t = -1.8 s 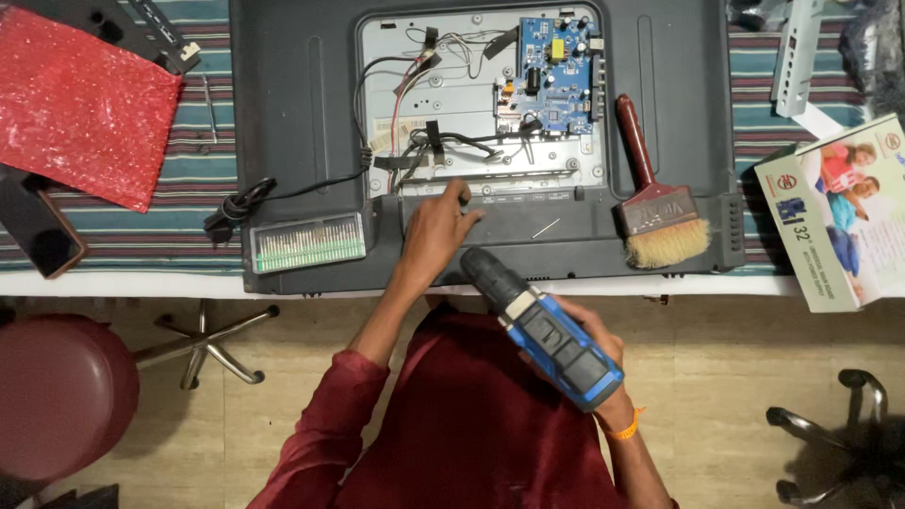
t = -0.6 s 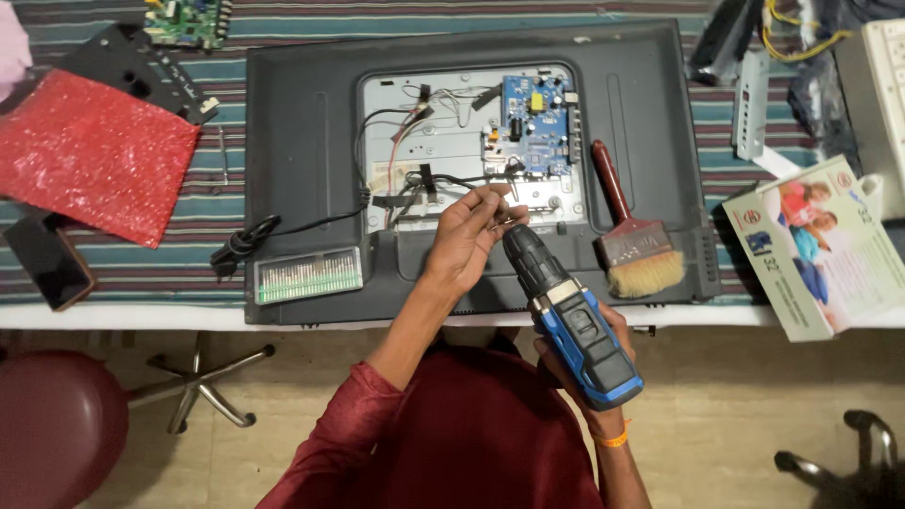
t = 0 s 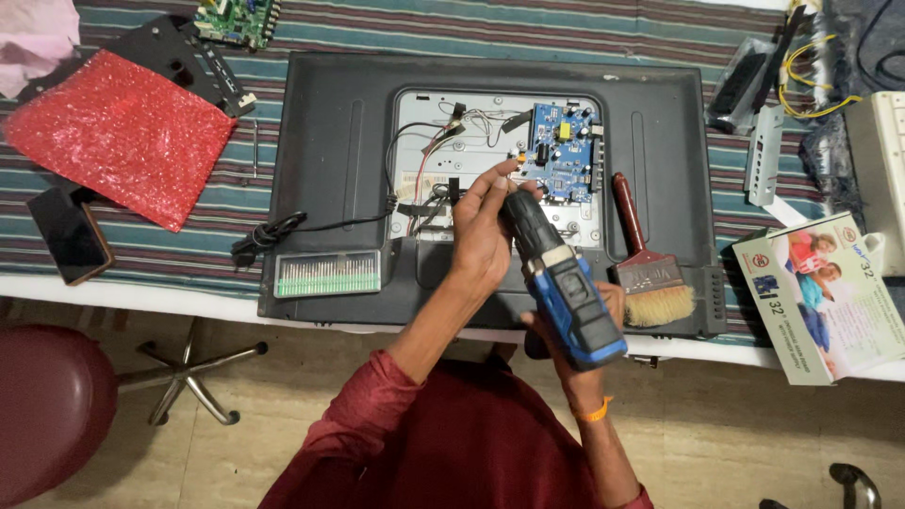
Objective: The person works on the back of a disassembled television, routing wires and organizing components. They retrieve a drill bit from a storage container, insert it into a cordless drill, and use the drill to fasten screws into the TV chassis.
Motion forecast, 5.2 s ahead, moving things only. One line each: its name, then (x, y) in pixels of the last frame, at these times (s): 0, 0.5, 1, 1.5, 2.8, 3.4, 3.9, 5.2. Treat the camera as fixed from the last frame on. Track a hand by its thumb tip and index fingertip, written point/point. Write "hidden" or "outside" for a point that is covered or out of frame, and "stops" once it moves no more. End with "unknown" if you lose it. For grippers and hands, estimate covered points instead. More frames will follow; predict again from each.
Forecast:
blue and black cordless drill: (566, 287) (553, 276) (559, 278) (554, 279) (551, 285) (574, 284) (541, 342) (513, 325)
thin metal drill bit: (508, 181) (516, 165) (525, 161) (523, 160) hidden (532, 156) (516, 244) (501, 241)
left hand: (504, 179)/(515, 166) (513, 149)/(521, 135) (518, 143)/(530, 128) (518, 147)/(529, 132) (562, 191)/(559, 193) (538, 231)/(591, 198) (549, 291)/(524, 275) (496, 306)/(493, 295)
right hand: (521, 314)/(567, 291) (502, 305)/(585, 243) (501, 302)/(576, 259) (502, 300)/(578, 257) (526, 293)/(553, 276) (525, 301)/(599, 265) (557, 367)/(552, 314) (539, 348)/(515, 290)

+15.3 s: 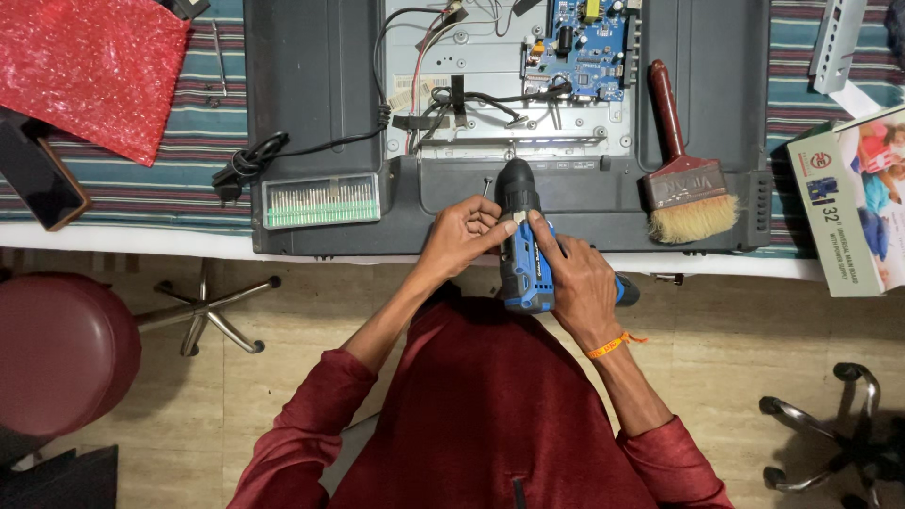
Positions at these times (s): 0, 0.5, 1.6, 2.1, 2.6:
right hand: (552, 265)/(534, 214) (552, 263)/(534, 212) (544, 267)/(535, 206) (530, 268)/(539, 206) (522, 273)/(536, 210)

